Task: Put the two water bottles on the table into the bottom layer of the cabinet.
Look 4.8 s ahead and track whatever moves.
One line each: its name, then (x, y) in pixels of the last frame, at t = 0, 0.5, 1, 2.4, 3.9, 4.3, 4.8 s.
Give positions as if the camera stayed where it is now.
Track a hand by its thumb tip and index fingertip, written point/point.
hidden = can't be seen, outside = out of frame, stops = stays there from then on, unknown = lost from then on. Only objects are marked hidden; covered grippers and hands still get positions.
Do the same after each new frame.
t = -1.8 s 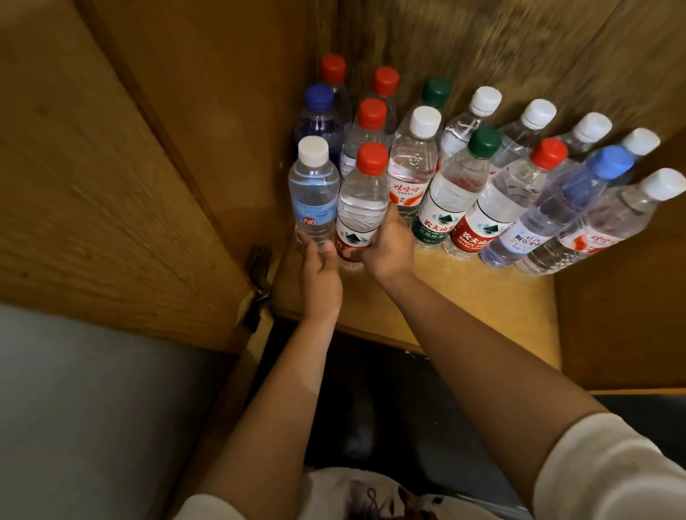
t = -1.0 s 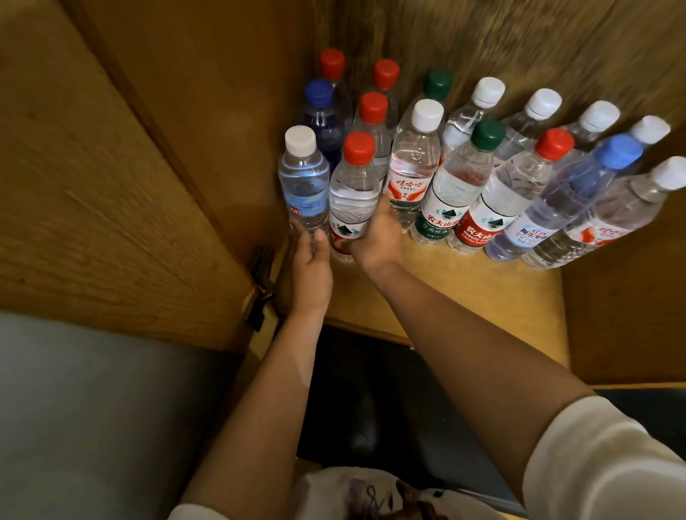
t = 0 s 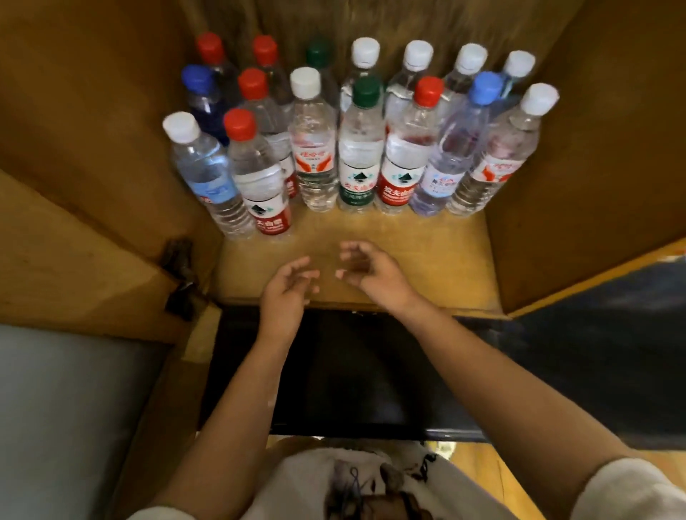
red-capped water bottle: hidden outside outside outside (615, 357) (473, 330) (358, 258)
red-capped water bottle: hidden outside outside outside (660, 369) (528, 331) (416, 259)
left hand: (305, 274)/(310, 256) (519, 339)/(543, 342) outside outside (665, 410)/(650, 345) (516, 374)/(482, 316) (384, 300)/(354, 252)
right hand: (335, 276)/(338, 249) (588, 364)/(581, 353) outside outside (649, 402)/(666, 361) (515, 374)/(527, 324) (385, 304)/(400, 263)

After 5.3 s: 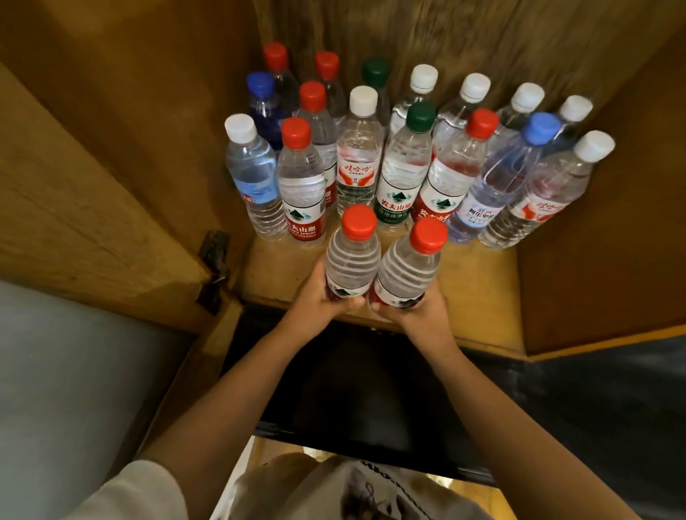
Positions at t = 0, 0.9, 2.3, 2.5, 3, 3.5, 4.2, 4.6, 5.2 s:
red-capped water bottle: (352, 259) (351, 227) (346, 200) stops
red-capped water bottle: (406, 270) (400, 250) (396, 204) (395, 203) (395, 204) stops
white-capped water bottle with red and white label: (675, 311) (675, 311) (675, 311) (675, 311) (675, 311) (675, 311) (680, 306) outside outside
left hand: (366, 304)/(347, 251) (355, 268)/(329, 251) (290, 133)/(304, 105) (294, 132)/(304, 105) (304, 139)/(302, 98) (455, 317)/(469, 305) (683, 327)/(649, 271) outside outside
right hand: (375, 309)/(397, 269) (380, 287)/(412, 247) (406, 168)/(413, 132) (405, 164)/(415, 131) (402, 162)/(422, 130) (510, 333)/(508, 305) outside (671, 258)/outside outside

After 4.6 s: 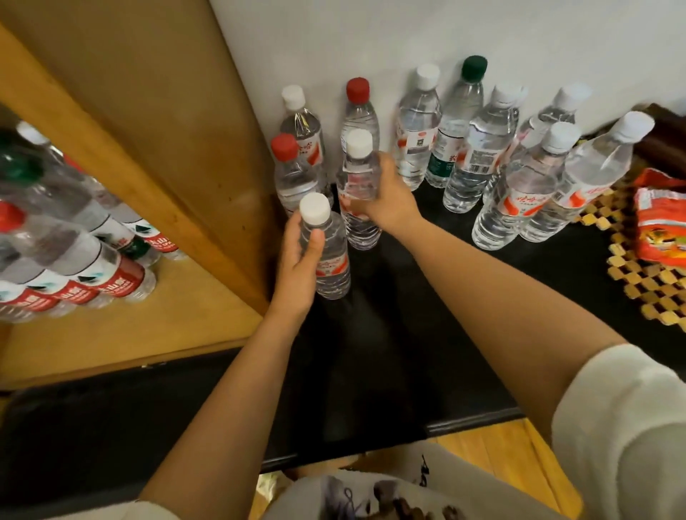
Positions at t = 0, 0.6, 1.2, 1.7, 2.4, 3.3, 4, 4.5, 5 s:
white-capped water bottle with red and white label: (326, 250) (332, 297) (216, 411) outside (68, 298) (124, 251) (121, 241) (125, 240) (114, 245)
white-capped water bottle with red and white label: (360, 193) (379, 263) (299, 382) (131, 351) (113, 296) (160, 242) (160, 230) (164, 229) (160, 234)
left hand: (319, 228)/(312, 200) (329, 268)/(324, 242) (223, 397)/(252, 338) (38, 342)/(80, 293) (104, 285)/(97, 243) (164, 287)/(138, 279) (156, 275)/(138, 275) (153, 283)/(140, 277) (160, 317)/(163, 293)
right hand: (341, 203)/(370, 157) (372, 279)/(381, 218) (304, 399)/(307, 325) (163, 371)/(180, 285) (149, 308)/(165, 243) (183, 275)/(207, 240) (184, 261)/(203, 240) (188, 257)/(204, 237) (184, 302)/(207, 262)

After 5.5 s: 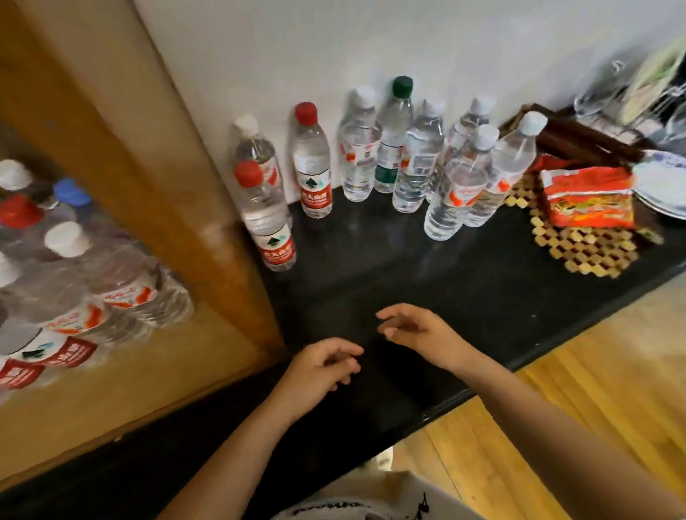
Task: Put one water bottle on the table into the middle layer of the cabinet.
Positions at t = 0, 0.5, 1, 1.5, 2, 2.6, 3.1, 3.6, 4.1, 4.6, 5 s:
white-capped water bottle with red and white label: (460, 185) (460, 185) (458, 187) (455, 218) (415, 305) (394, 339) (187, 436) (49, 484) outside outside hidden
white-capped water bottle with red and white label: (503, 173) (503, 173) (495, 175) (494, 217) (463, 301) (446, 340) (261, 406) (174, 315) (175, 265) (166, 271) (55, 306)
left hand: (354, 358)/(366, 350) (471, 183)/(434, 153) (478, 157)/(456, 144) (474, 193)/(463, 175) (426, 297)/(430, 264) (425, 359)/(399, 298) (205, 454)/(169, 385) (63, 497)/(18, 438) outside outside unknown
right hand: (385, 335)/(375, 320) (511, 175)/(535, 153) (503, 153)/(521, 131) (504, 199)/(518, 171) (465, 302)/(480, 261) (424, 370)/(460, 300) (240, 450)/(240, 371) (151, 345)/(159, 275) (150, 286)/(176, 221) (128, 296)/(203, 223) unknown

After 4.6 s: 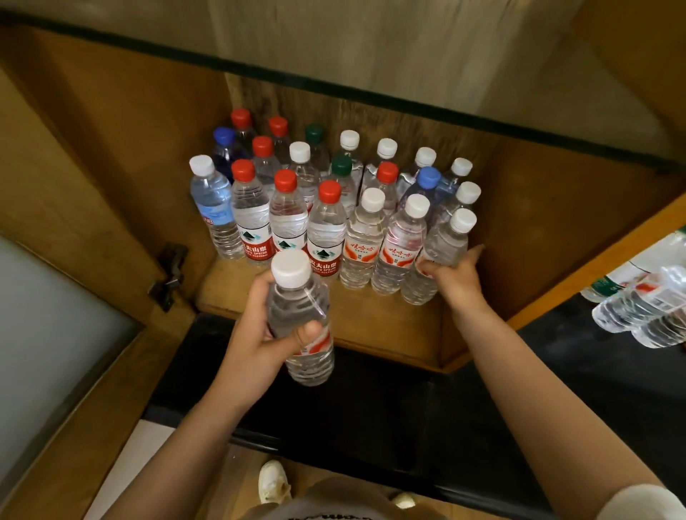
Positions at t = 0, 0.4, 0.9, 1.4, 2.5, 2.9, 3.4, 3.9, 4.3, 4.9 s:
white-capped water bottle with red and white label: (301, 318) (195, 210) hidden outside outside outside outside outside outside hidden
left hand: (322, 327)/(301, 264) (208, 177)/(175, 55) unknown
right hand: (413, 258)/(478, 241) (368, 232)/(348, 221) (243, 26)/outside (249, 22)/(251, 9) (243, 18)/(248, 1) (242, 18)/outside (245, 17)/outside (240, 14)/outside (281, 28)/(286, 9) (649, 342)/(613, 337)

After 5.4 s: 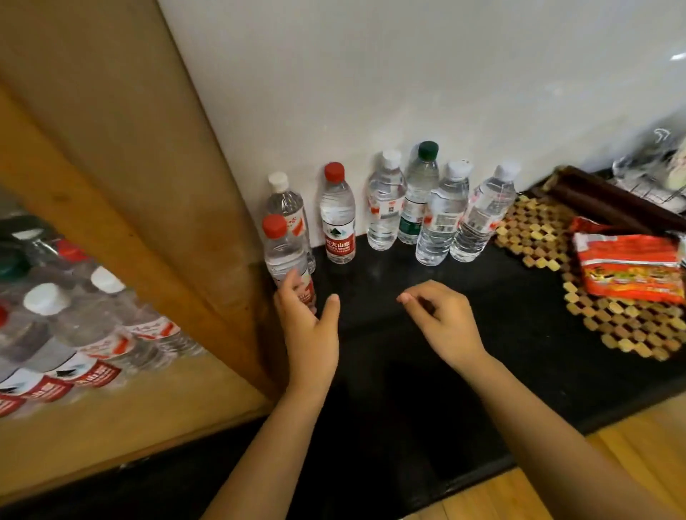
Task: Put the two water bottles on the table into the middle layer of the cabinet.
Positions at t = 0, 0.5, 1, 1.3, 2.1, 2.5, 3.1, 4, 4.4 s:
red-capped water bottle: (288, 263) (282, 252) (306, 291) (335, 338) (358, 411) (350, 398) (272, 436) hidden hidden
white-capped water bottle with red and white label: (290, 219) (290, 219) (300, 243) (347, 284) (417, 396) (415, 378) (353, 407) hidden hidden
left hand: (334, 295)/(299, 263) (291, 227)/(270, 223) (307, 269)/(297, 262) (337, 312)/(332, 299) (371, 388)/(351, 356) (386, 429)/(344, 375) (307, 483)/(270, 415) unknown
right hand: (402, 296)/(397, 301) (287, 206)/(273, 159) (292, 241)/(290, 217) (341, 277)/(338, 248) (408, 382)/(403, 341) (394, 421)/(413, 353) (323, 470)/(340, 371) unknown

